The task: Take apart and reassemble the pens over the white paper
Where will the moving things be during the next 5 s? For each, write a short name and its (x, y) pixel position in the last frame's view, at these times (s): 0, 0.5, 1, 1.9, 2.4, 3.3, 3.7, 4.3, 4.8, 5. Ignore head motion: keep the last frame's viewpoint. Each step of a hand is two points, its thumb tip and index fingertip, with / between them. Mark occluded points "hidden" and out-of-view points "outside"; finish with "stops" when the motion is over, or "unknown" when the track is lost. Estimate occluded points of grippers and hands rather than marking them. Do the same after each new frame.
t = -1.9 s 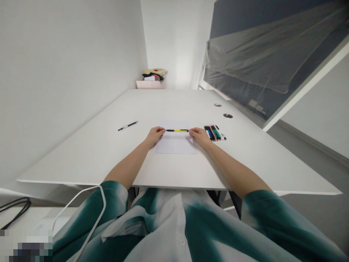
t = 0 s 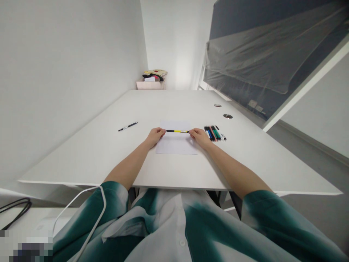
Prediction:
right hand: (188, 131)/(190, 135) (188, 130)/(190, 136) (188, 130)/(190, 136) (188, 129)/(190, 136) (188, 130)/(190, 135) (187, 133)/(187, 136) (187, 128)/(191, 139) (186, 133)/(188, 137) (183, 139)/(180, 137) (185, 138)/(181, 137)

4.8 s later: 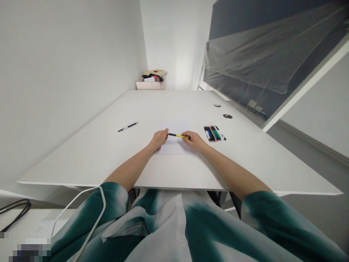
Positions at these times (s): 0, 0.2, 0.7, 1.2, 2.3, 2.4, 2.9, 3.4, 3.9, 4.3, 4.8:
yellow and black pen barrel: (179, 136) (181, 135) (182, 137) (182, 137) (183, 138) (183, 138) (183, 138) (184, 137) (185, 137) (186, 136) (188, 135)
thin ink refill: hidden hidden hidden hidden hidden hidden hidden hidden (174, 136) (173, 134) (169, 130)
left hand: (168, 129)/(167, 138) (169, 134)/(170, 133) (171, 134)/(169, 139) (172, 138)/(172, 136) (173, 139)/(174, 138) (172, 138)/(174, 138) (173, 138)/(174, 138) (173, 138)/(175, 136) (171, 137)/(172, 136) (167, 134)/(168, 134) (162, 131)/(163, 131)

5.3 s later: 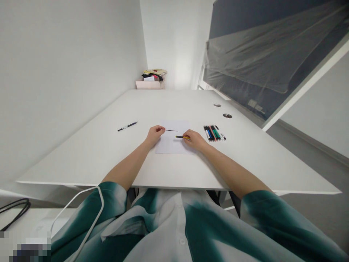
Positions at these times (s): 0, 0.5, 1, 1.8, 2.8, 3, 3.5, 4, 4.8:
thin ink refill: (171, 130) (172, 130) (171, 130) (174, 136) (176, 135) (181, 137) stops
left hand: (164, 131)/(165, 130) (165, 131)/(166, 131) (165, 131)/(165, 131) (169, 135)/(170, 135) (169, 135)/(170, 136) (167, 136)/(168, 136) (172, 141)/(174, 142) (169, 137)/(170, 137) (160, 133)/(161, 132)
right hand: (185, 139)/(182, 138) (188, 136)/(182, 135) (185, 137)/(181, 137) (183, 136)/(180, 137) (184, 136)/(182, 137) (186, 136)/(184, 137) (185, 139)/(183, 139) (185, 137)/(185, 138) (190, 132)/(189, 132)

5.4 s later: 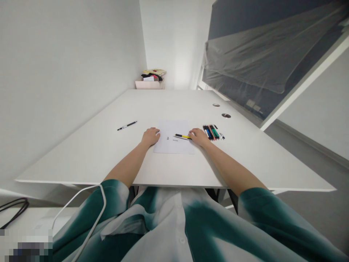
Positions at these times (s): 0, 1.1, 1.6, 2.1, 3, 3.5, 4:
left hand: (159, 134)/(159, 131) (159, 134)/(159, 131) (159, 134)/(159, 131) (160, 133)/(159, 128) (173, 140)/(175, 140) stops
right hand: (189, 134)/(188, 134) (189, 134)/(188, 134) (189, 134)/(188, 133) (189, 133)/(189, 132) (181, 138)/(179, 139) stops

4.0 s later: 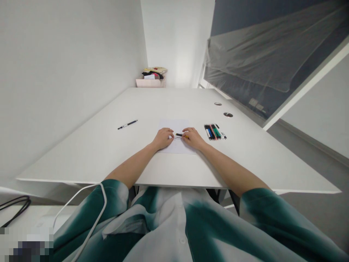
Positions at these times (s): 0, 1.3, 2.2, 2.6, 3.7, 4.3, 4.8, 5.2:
right hand: (182, 138)/(181, 139) (180, 138)/(178, 139) (182, 138)/(180, 139) (182, 138)/(180, 139) (180, 139)/(179, 140) (179, 139)/(178, 141) (178, 139)/(177, 140) (186, 131)/(183, 131)

